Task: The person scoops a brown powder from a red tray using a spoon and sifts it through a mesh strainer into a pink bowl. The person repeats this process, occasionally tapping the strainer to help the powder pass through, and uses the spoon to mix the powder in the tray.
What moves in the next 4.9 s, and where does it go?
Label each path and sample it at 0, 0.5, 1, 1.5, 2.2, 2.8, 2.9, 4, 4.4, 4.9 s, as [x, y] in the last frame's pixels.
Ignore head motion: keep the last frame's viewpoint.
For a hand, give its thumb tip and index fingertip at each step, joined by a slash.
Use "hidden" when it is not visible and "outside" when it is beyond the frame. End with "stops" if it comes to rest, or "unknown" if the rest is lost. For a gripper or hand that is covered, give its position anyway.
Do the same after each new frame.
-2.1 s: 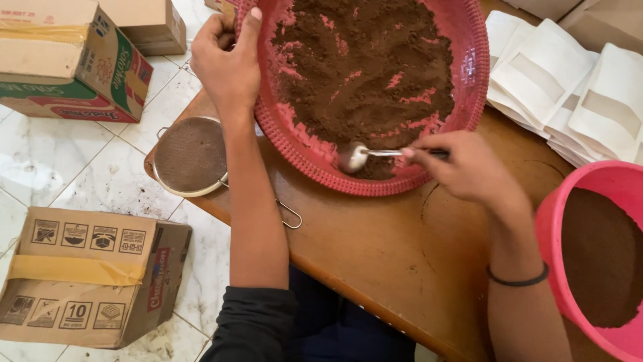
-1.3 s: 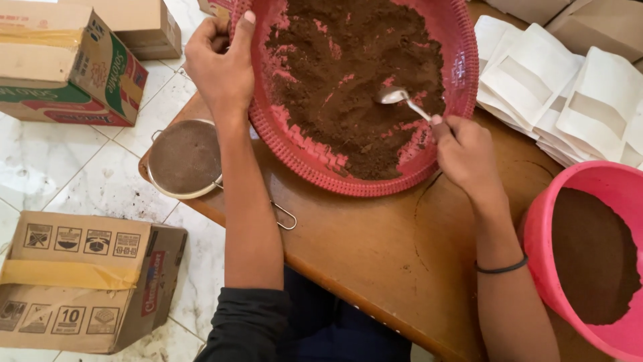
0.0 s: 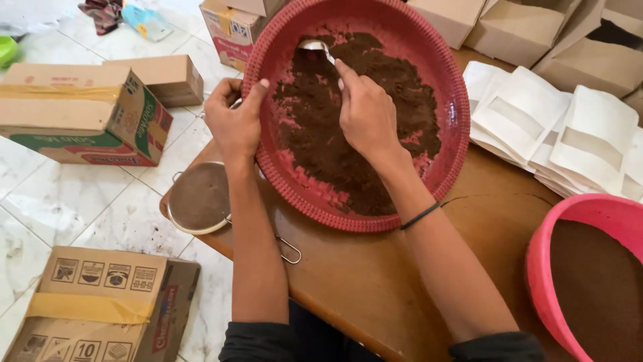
metal spoon: [332, 59] [368, 143] [348, 40] [341, 134] [325, 82] [327, 162] [340, 164] [361, 157] [345, 114] [329, 136]
left hand: [263, 80]/[249, 100] [264, 81]/[257, 96] [265, 81]/[256, 96] [265, 80]/[254, 97] [274, 80]/[267, 91] [270, 82]/[261, 96] stops
right hand: [346, 85]/[338, 63] [388, 154]/[370, 142] [358, 56]/[348, 45] [366, 152]/[346, 135] [341, 95]/[330, 108] [351, 174]/[335, 164] [370, 173]/[349, 169] [385, 172]/[364, 156] [359, 130]/[350, 115] [352, 158]/[336, 137]

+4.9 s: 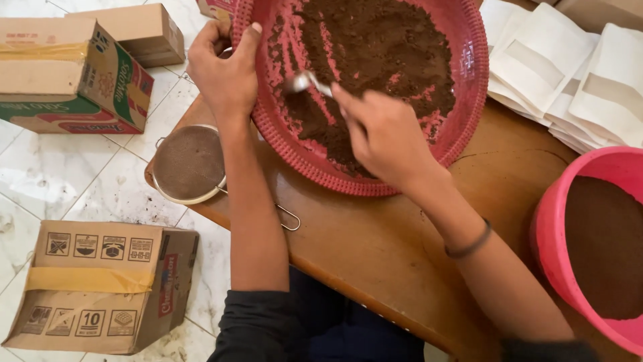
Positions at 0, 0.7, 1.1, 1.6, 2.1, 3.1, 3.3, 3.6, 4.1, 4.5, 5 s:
metal spoon: [325, 89] [314, 58] [366, 133] [338, 105] [345, 99] [468, 52] [450, 56] [397, 73] [389, 79] stops
right hand: [351, 114]/[333, 90] [335, 82]/[322, 64] [385, 149]/[369, 133] [361, 136]/[350, 112] [371, 129]/[357, 107] [487, 70]/[471, 94] [468, 78]/[452, 97] [417, 92]/[414, 114] [408, 95]/[414, 120] stops

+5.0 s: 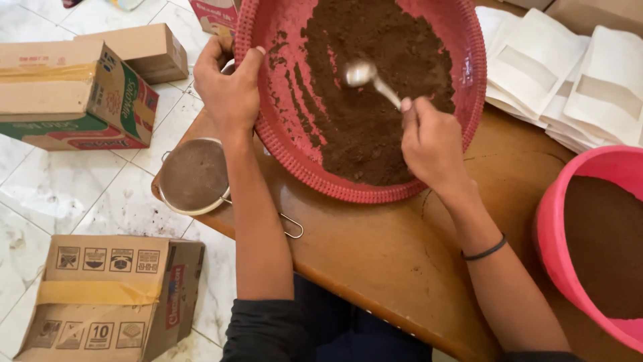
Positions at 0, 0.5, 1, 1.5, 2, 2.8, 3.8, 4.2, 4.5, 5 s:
metal spoon: [385, 90] [391, 78] [387, 91] [388, 81] [389, 80] [389, 84] [345, 88] [346, 37] [345, 36] [402, 126]
right hand: [406, 101]/[414, 126] [410, 96]/[413, 126] [409, 98]/[410, 126] [410, 96]/[409, 124] [409, 98]/[411, 124] [407, 99]/[409, 126] [365, 96]/[378, 120] [368, 45]/[364, 44] [371, 54]/[352, 39] [428, 131]/[407, 110]

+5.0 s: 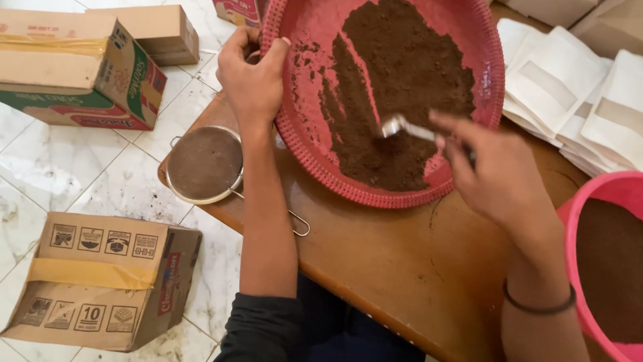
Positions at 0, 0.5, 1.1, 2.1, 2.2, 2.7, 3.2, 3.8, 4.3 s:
metal spoon: [422, 133] [385, 21] [419, 123] [417, 116] [423, 131] [450, 1] [417, 117] [448, 39] [457, 73]
right hand: [449, 140]/[429, 117] [400, 46]/[392, 8] [449, 134]/[419, 121] [441, 143]/[423, 120] [450, 152]/[428, 129] [457, 26]/[452, 3] [439, 137]/[421, 119] [452, 73]/[446, 53] [461, 98]/[455, 92]

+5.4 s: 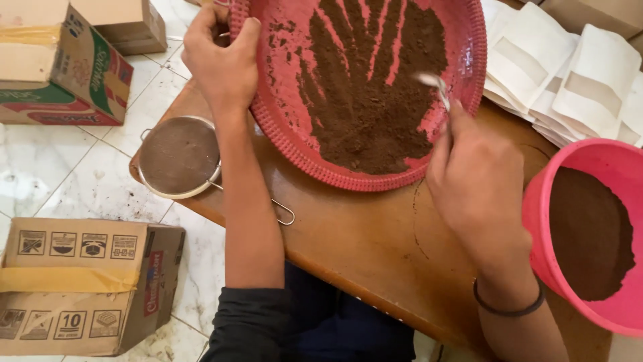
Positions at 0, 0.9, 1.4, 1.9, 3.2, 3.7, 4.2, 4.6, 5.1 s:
round red tray: [359, 60] [359, 65] [363, 63] [353, 72] [366, 82] stops
metal spoon: [444, 99] [322, 84] [321, 87] [421, 111] [443, 111] [451, 108] [453, 109] [451, 117] [463, 105]
mesh strainer with wire handle: [180, 157] [180, 157] [180, 157] [180, 157] [180, 165] [181, 162] [129, 138] [277, 93] [352, 25]
left hand: [248, 22]/[240, 36] [249, 21]/[240, 37] [248, 21]/[240, 37] [243, 49]/[237, 57] [253, 206]/[268, 187] [249, 180]/[252, 184] [177, 161]/[183, 155] [212, 89]/[183, 92] [268, 18]/[251, 25]
right hand: [443, 133]/[443, 105] [339, 109]/[338, 82] [338, 114]/[334, 88] [438, 117]/[426, 129] [463, 120]/[459, 115] [468, 115]/[462, 110] [468, 114]/[460, 112] [471, 132]/[462, 122] [479, 114]/[472, 110]

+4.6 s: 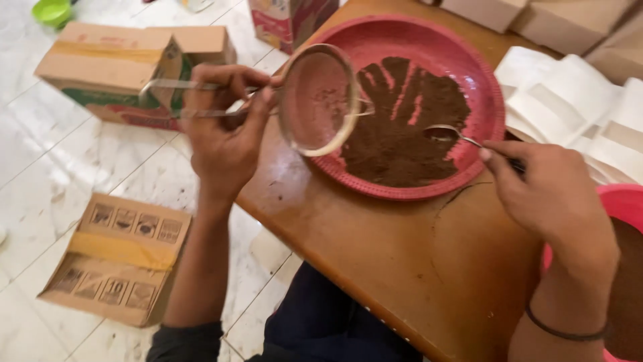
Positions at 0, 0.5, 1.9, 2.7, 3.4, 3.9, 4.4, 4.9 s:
metal spoon: [470, 142] [480, 131] [483, 149] [460, 150] [488, 124] [487, 123] [467, 114] [439, 112]
mesh strainer with wire handle: [318, 100] [389, 58] [366, 69] [369, 74] [366, 125] [364, 125] [377, 114] [380, 106]
left hand: [271, 87]/[252, 86] [320, 48]/[306, 52] [298, 56]/[288, 68] [301, 58]/[288, 69] [308, 60]/[297, 72] [260, 67]/[289, 74] [264, 65]/[296, 69] [261, 62]/[294, 48]
right hand: [487, 155]/[482, 148] [494, 139]/[489, 136] [491, 143]/[497, 147] [469, 140]/[474, 145] [507, 109]/[510, 114] [505, 109]/[508, 116] [489, 103]/[487, 109] [448, 121]/[447, 115]

